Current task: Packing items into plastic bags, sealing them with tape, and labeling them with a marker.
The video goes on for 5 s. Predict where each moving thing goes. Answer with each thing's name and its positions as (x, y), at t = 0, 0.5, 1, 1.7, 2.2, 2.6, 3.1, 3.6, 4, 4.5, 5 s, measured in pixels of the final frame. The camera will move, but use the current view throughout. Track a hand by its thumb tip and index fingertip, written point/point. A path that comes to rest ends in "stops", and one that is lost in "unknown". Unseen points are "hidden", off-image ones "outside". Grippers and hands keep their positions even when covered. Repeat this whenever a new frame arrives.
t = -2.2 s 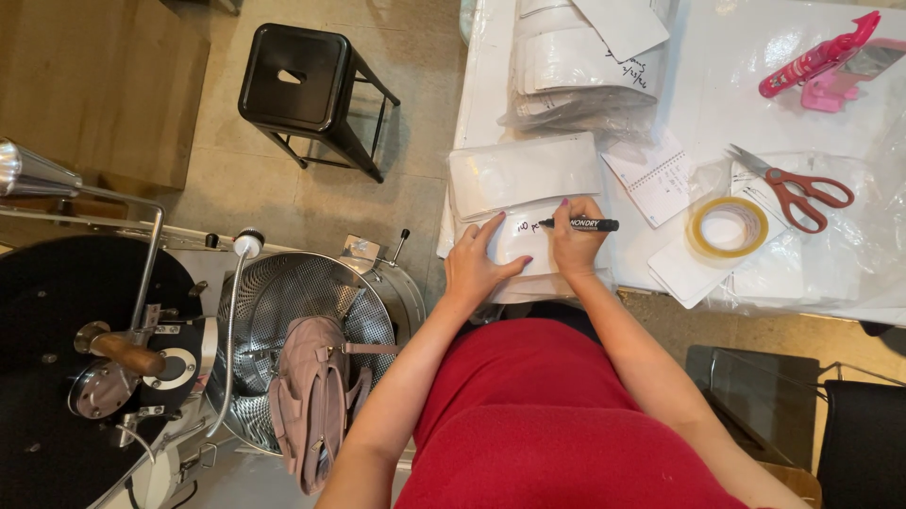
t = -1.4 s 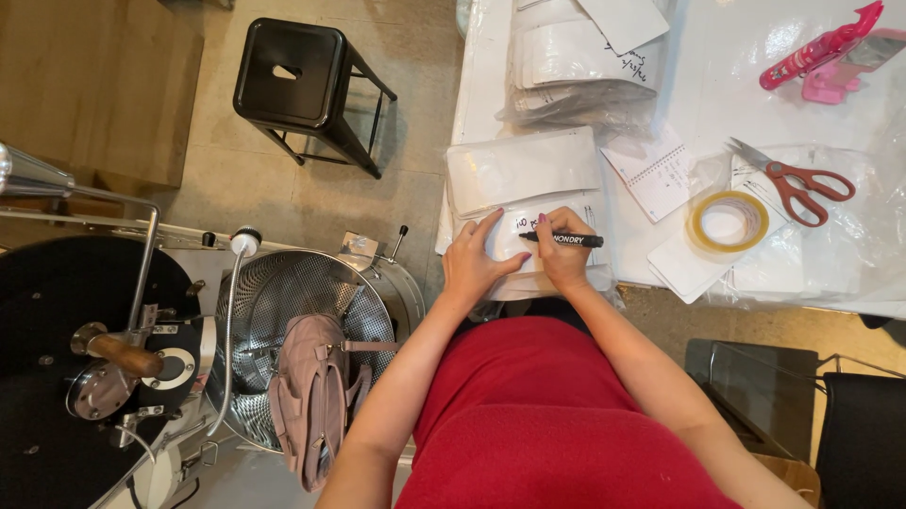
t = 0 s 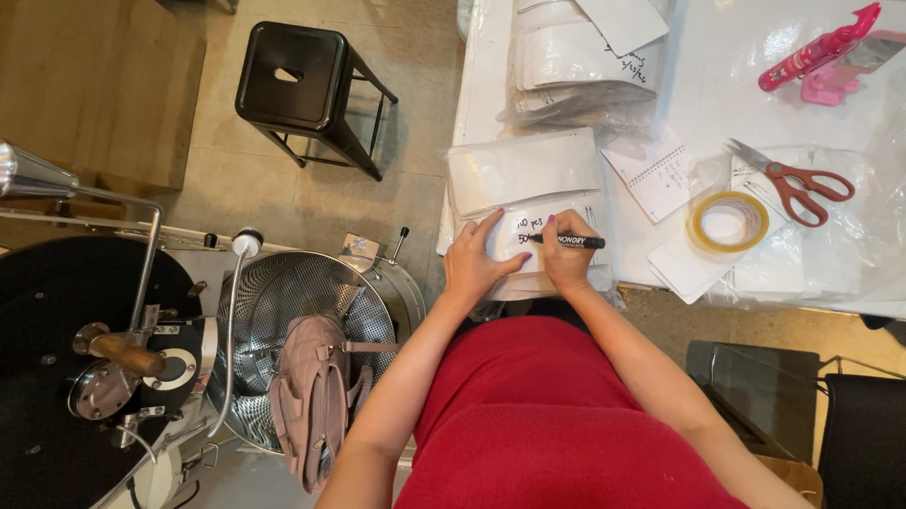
black marker: (569, 240) (586, 238) (582, 239) (583, 237) (588, 236) (590, 238) (596, 237) (582, 256) (573, 256) (568, 257) (580, 257)
left hand: (527, 259)/(504, 209) (528, 260)/(503, 210) (528, 259)/(503, 210) (528, 259)/(503, 210) (528, 259)/(503, 210) (528, 259)/(503, 211) (528, 261)/(503, 211) (526, 276)/(501, 210) stops
right hand: (554, 216)/(559, 238) (570, 211)/(574, 234) (558, 212)/(566, 235) (565, 212)/(569, 235) (571, 210)/(574, 235) (575, 211)/(578, 235) (581, 211)/(583, 235) (558, 228)/(564, 252) (550, 230)/(560, 249) (546, 232)/(556, 253) (560, 230)/(568, 253)

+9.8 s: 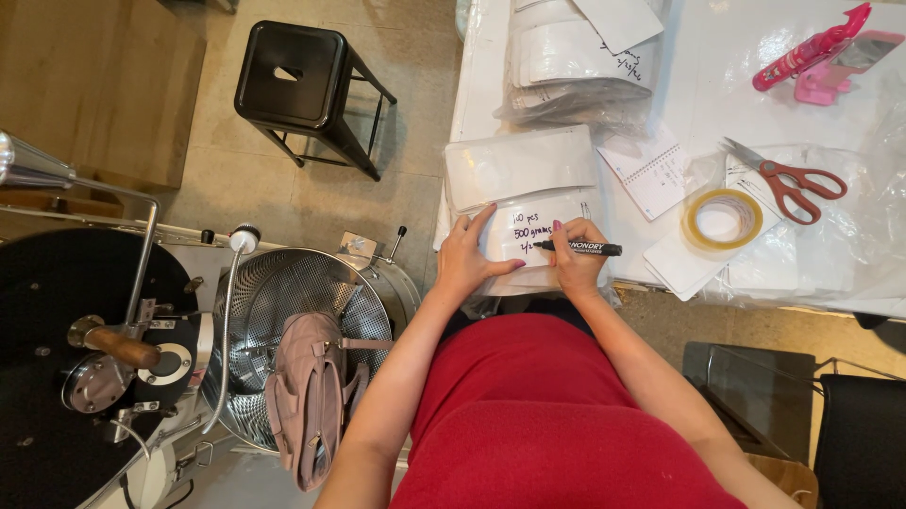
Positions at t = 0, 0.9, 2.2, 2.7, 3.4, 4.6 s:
black marker: (580, 247) (581, 249) (587, 248) (602, 237) (565, 213) (586, 232)
left hand: (523, 267)/(495, 204) (522, 268)/(495, 205) (523, 269)/(496, 204) (522, 269)/(492, 202) (514, 239)/(523, 203) (546, 248)/(546, 230)
right hand: (555, 219)/(565, 242) (563, 223)/(570, 244) (570, 220)/(576, 244) (581, 214)/(589, 233) (552, 183)/(555, 211) (563, 219)/(571, 231)

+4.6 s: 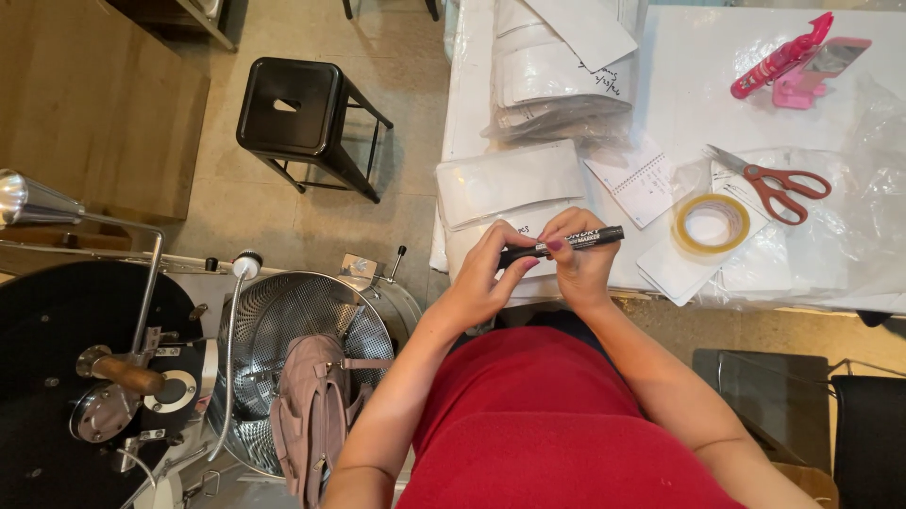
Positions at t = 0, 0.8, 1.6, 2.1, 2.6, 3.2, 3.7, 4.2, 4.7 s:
black marker: (566, 243) (534, 299) (612, 469) (602, 452) (593, 437) (667, 176) (657, 186) stops
single flat white pouch: (580, 25) (580, 25) (580, 25) (580, 25) (580, 25) (580, 25) (580, 25) (606, 5) outside
left hand: (532, 260)/(531, 243) (535, 270)/(544, 264) (530, 452)/(574, 463) unknown
right hand: (546, 232)/(557, 243) (540, 314)/(540, 307) (608, 483)/(583, 470) (573, 496)/(550, 490) (581, 436)/(568, 434) (640, 195)/(652, 177) (625, 54)/(651, 48) (624, 31)/(638, 27) (887, 227)/outside

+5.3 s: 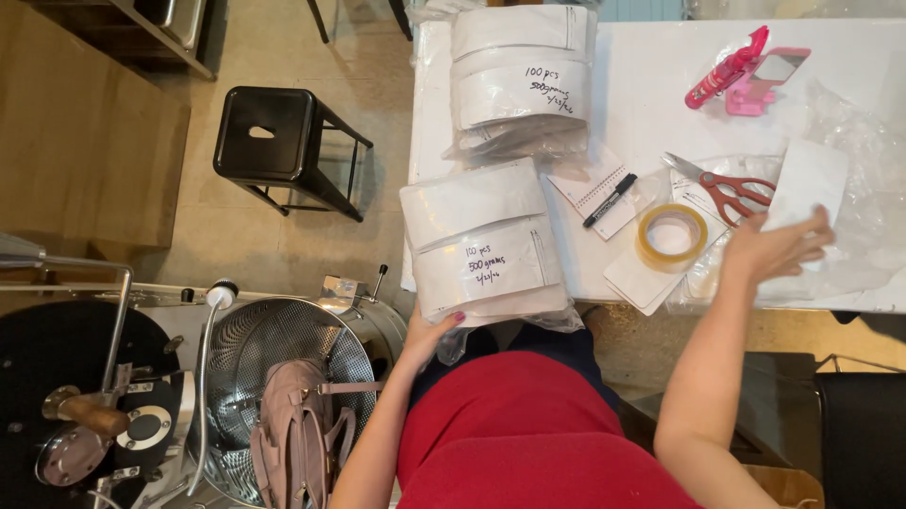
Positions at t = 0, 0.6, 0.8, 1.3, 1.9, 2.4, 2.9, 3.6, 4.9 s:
labeled plastic bag of white pouches: (481, 243) (484, 242) (485, 241) (484, 244) (481, 241) (465, 229) (457, 224) (459, 152) (455, 57)
labeled plastic bag of white pouches: (521, 82) (521, 82) (521, 82) (521, 82) (520, 77) (516, 78) (540, 41) (565, 25) (562, 16)
left hand: (462, 315)/(441, 289) (465, 317)/(443, 293) (461, 320)/(440, 288) (452, 311)/(439, 287) (462, 325)/(463, 328) (394, 285)/(395, 279) (366, 263)/(367, 253) (352, 113)/(361, 121) (421, 35)/(422, 34)
right hand: (764, 225)/(811, 209) (551, 202)/(554, 218) (551, 210)/(549, 225) (558, 217)/(557, 218) (567, 152)/(573, 148) (559, 142)/(563, 148) (613, 60)/(618, 89) (627, 78)/(624, 110) (511, 102)/(532, 95)

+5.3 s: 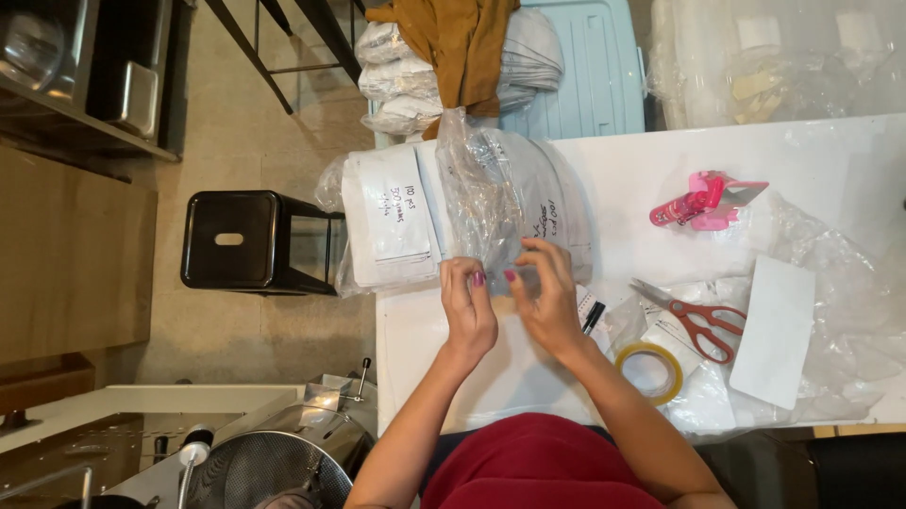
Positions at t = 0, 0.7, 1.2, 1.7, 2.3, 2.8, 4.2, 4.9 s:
labeled plastic bag of white pouches: (517, 202) (529, 191) (522, 146) (521, 147) (520, 180) (526, 256) (526, 256) (517, 222)
unlabeled plastic bag of white pouches: (529, 71) (529, 71) (532, 67) (538, 73) (559, 57) (580, 119) (443, 389) (435, 333)
left hand: (474, 274)/(483, 279) (513, 128)/(516, 128) (499, 121)/(503, 121) (501, 130)/(505, 131) (490, 145)/(495, 143) (478, 224)/(479, 194) (375, 388)/(351, 376) (527, 200)/(522, 183)
right hand: (509, 272)/(518, 267) (525, 108)/(527, 105) (512, 89)/(528, 88) (507, 103)/(508, 100) (586, 39)/(582, 56) (601, 229)/(577, 223) (448, 457)/(445, 456) (537, 165)/(529, 152)

